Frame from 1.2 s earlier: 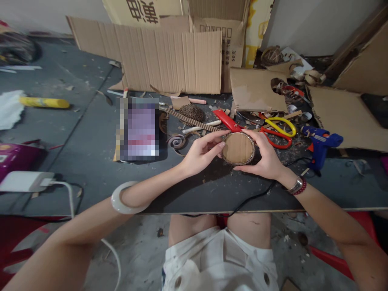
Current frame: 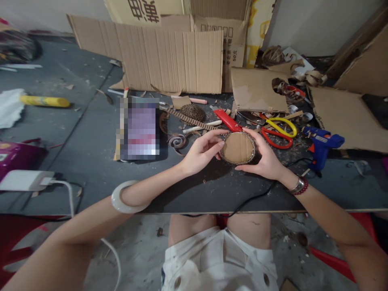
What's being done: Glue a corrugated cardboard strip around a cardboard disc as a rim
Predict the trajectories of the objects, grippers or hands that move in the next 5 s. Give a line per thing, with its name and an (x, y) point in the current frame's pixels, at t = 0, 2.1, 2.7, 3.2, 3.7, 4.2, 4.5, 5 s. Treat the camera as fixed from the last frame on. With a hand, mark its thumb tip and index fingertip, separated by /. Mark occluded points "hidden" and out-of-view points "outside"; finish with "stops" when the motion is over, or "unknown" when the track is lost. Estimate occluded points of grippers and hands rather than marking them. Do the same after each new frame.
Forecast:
cardboard disc with corrugated rim: (238, 148) (262, 131) (258, 131) (257, 132) (257, 133) (252, 136) (246, 141) (245, 142)
left hand: (226, 143)/(230, 134) (228, 153)/(226, 139) (231, 155)/(225, 140) (231, 155)/(226, 142) (231, 152)/(227, 144) (226, 144)/(231, 136) (229, 150)/(233, 147) (229, 151)/(227, 155)
right hand: (237, 170)/(243, 129) (258, 148)/(270, 113) (256, 150)/(265, 118) (256, 150)/(265, 119) (255, 151)/(263, 120) (250, 154)/(260, 122) (242, 162)/(252, 125) (243, 162)/(252, 125)

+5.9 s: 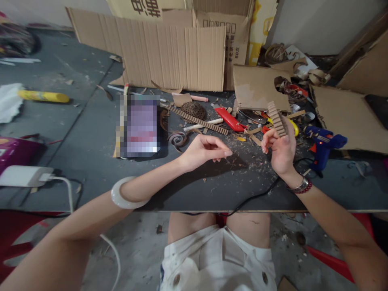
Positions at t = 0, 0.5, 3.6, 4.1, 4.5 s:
cardboard disc with corrugated rim: (278, 120) (270, 124) (281, 118) (276, 121) (247, 139)
left hand: (232, 154)/(228, 154) (226, 138)/(218, 150) (232, 154)/(230, 156) (232, 158)/(231, 138) (233, 153)/(235, 140)
right hand: (282, 136)/(275, 116) (274, 141)/(270, 117) (288, 136)/(263, 120) (282, 135)/(266, 123) (247, 152)/(249, 127)

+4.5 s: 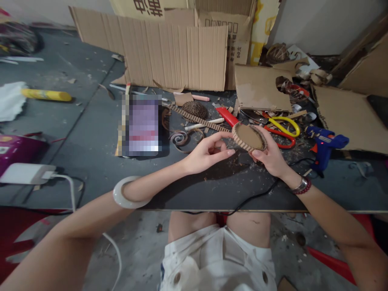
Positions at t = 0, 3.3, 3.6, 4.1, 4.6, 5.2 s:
cardboard disc with corrugated rim: (249, 138) hidden hidden hidden (257, 133) (244, 145)
left hand: (235, 152)/(236, 140) (231, 147)/(227, 145) (231, 140)/(219, 148) (228, 138)/(228, 135) (225, 133)/(228, 138) (236, 167)/(237, 124)

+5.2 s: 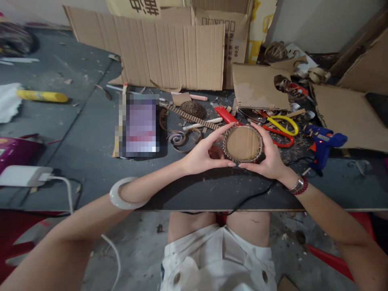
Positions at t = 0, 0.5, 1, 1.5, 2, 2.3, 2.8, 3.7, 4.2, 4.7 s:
cardboard disc with corrugated rim: (242, 144) (241, 146) (239, 149) (239, 150) (239, 149) (237, 149) (238, 152) (238, 147) stops
left hand: (234, 167)/(235, 123) (237, 174)/(235, 124) (240, 178)/(233, 125) (240, 177)/(234, 126) (239, 173)/(234, 126) (238, 173)/(235, 126) (238, 178)/(239, 130) (238, 171)/(235, 126) stops
right hand: (239, 169)/(252, 123) (237, 172)/(249, 125) (236, 174)/(246, 129) (236, 174)/(246, 130) (237, 174)/(245, 129) (237, 174)/(244, 129) (237, 176)/(242, 133) (237, 172)/(246, 127) stops

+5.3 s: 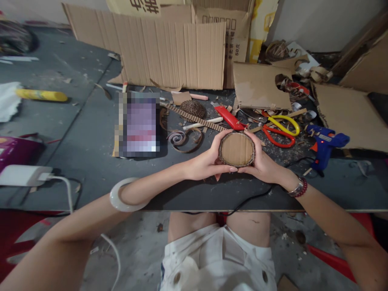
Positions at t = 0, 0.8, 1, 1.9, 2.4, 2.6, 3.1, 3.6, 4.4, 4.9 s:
cardboard disc with corrugated rim: (236, 150) (237, 145) (244, 137) (245, 144) (244, 137) (243, 137) (244, 147) (243, 148) (243, 166) (233, 146)
left hand: (236, 171)/(234, 130) (238, 167)/(232, 124) (237, 162)/(230, 122) (237, 168)/(235, 125) (237, 161)/(230, 122) (235, 157)/(226, 119) (237, 170)/(232, 125) (236, 151)/(229, 152) (232, 158)/(220, 164) (229, 144)/(215, 153)
right hand: (236, 172)/(244, 130) (240, 166)/(249, 125) (252, 150)/(256, 120) (248, 162)/(254, 126) (256, 143)/(255, 120) (254, 144)/(253, 120) (255, 148)/(246, 127) (255, 149)/(247, 127) (269, 137)/(250, 130) (267, 136)/(250, 132)

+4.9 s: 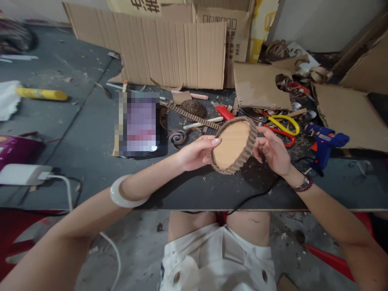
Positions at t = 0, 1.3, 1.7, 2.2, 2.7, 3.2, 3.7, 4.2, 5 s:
cardboard disc with corrugated rim: (233, 145) (256, 122) (263, 122) (250, 124) (274, 122) (245, 132) (253, 127) (274, 126) (273, 142)
left hand: (230, 144)/(216, 152) (216, 125)/(221, 134) (216, 126)/(220, 134) stops
right hand: (267, 136)/(251, 132) (264, 133)/(268, 147) (264, 132)/(271, 147) (263, 132)/(271, 147) (262, 132)/(272, 149) (260, 132)/(268, 148) (261, 134)/(268, 144) (269, 134)/(263, 142) (262, 141)/(258, 144)

